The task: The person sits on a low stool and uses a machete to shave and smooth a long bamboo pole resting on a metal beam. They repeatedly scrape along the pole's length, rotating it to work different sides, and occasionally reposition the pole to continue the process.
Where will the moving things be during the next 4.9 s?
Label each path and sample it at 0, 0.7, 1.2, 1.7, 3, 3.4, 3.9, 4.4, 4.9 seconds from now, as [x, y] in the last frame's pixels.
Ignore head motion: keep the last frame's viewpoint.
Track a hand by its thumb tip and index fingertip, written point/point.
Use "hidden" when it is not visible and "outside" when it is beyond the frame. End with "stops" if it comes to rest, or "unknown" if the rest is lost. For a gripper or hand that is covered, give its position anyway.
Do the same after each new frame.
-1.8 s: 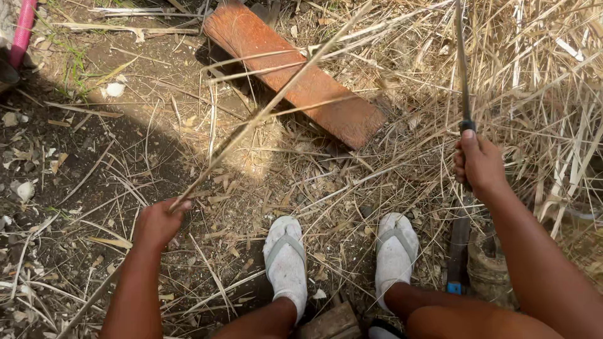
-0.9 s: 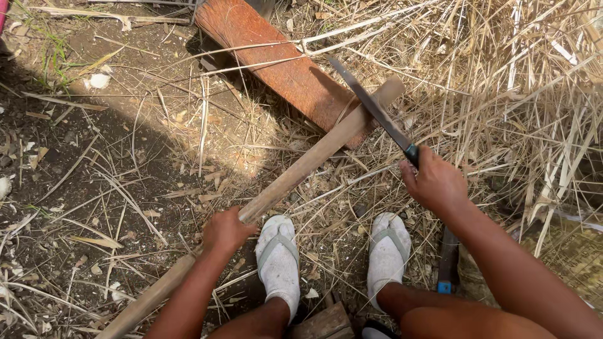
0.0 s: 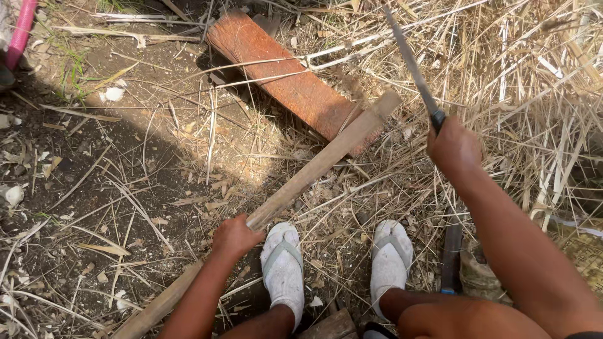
long split bamboo pole: [264, 213] [268, 221] [266, 227] [248, 177] [282, 186] [289, 190] stops
machete with black and blue handle: [420, 85] [458, 77] [466, 80] [377, 152] [394, 121] [365, 149] [354, 168] [374, 154] [375, 152]
left hand: [260, 234]/[245, 224] [266, 242]/[252, 229] [259, 246]/[247, 230] [251, 193]/[235, 177] [223, 253]/[208, 250] [232, 254]/[216, 248] [241, 253]/[226, 245] [240, 255]/[225, 246] [240, 254]/[228, 250]
right hand: [423, 136]/[436, 142] [448, 131]/[460, 135] [455, 127]/[470, 133] [389, 191]/[396, 200] [388, 162]/[395, 170] [382, 182]/[391, 183] [377, 198]/[383, 194] [388, 199]/[390, 194] [396, 186]/[402, 179]

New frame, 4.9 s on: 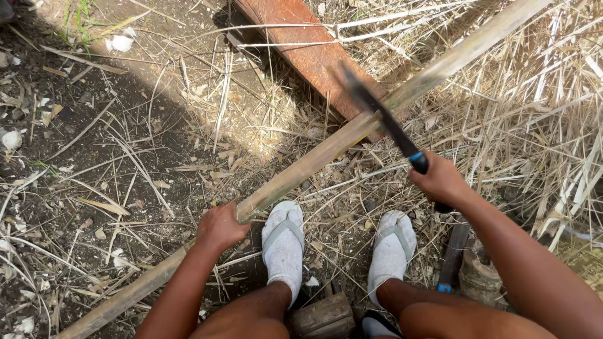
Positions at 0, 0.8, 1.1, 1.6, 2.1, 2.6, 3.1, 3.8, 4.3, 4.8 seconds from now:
long split bamboo pole: [306, 166] [309, 160] [298, 171] [294, 175] [295, 171] [294, 170] [294, 174] [289, 173] [291, 168] [315, 138]
machete with black and blue handle: [398, 135] [405, 128] [422, 118] [442, 106] [356, 154] [409, 131] [367, 156] [384, 149] [364, 158] [402, 132]
left hand: [248, 225]/[236, 220] [236, 241]/[213, 207] [230, 236]/[220, 223] [230, 222]/[222, 217] [245, 208]/[235, 200] [247, 211]/[238, 198] [255, 214]/[243, 201] [252, 220]/[243, 212] [258, 212]/[249, 202] [229, 215]/[209, 191]
right hand: [415, 172]/[422, 165] [407, 175]/[416, 170] [417, 165]/[426, 162] [413, 166]/[420, 160] [386, 189]/[393, 183] [410, 173]/[417, 170] [379, 204]/[384, 196] [394, 198]/[398, 188] [385, 198]/[390, 191] [400, 177]/[409, 175]

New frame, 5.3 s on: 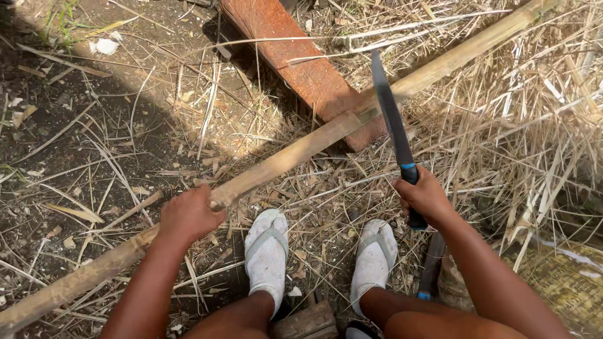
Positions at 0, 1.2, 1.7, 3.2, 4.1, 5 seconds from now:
long split bamboo pole: [278, 164] [276, 170] [281, 165] [331, 134] stops
machete with black and blue handle: [399, 139] [359, 150] [378, 150] [390, 142] [357, 157] [389, 152]
left hand: [225, 212]/[209, 200] [222, 218]/[208, 211] [216, 223]/[211, 221] [191, 230]/[174, 223] [202, 224]/[189, 220] [201, 231]/[195, 227]
right hand: [392, 179]/[400, 176] [380, 188]/[386, 182] [390, 194]/[395, 190] [391, 183]/[399, 180] [355, 204]/[362, 200] [360, 206]/[365, 203]

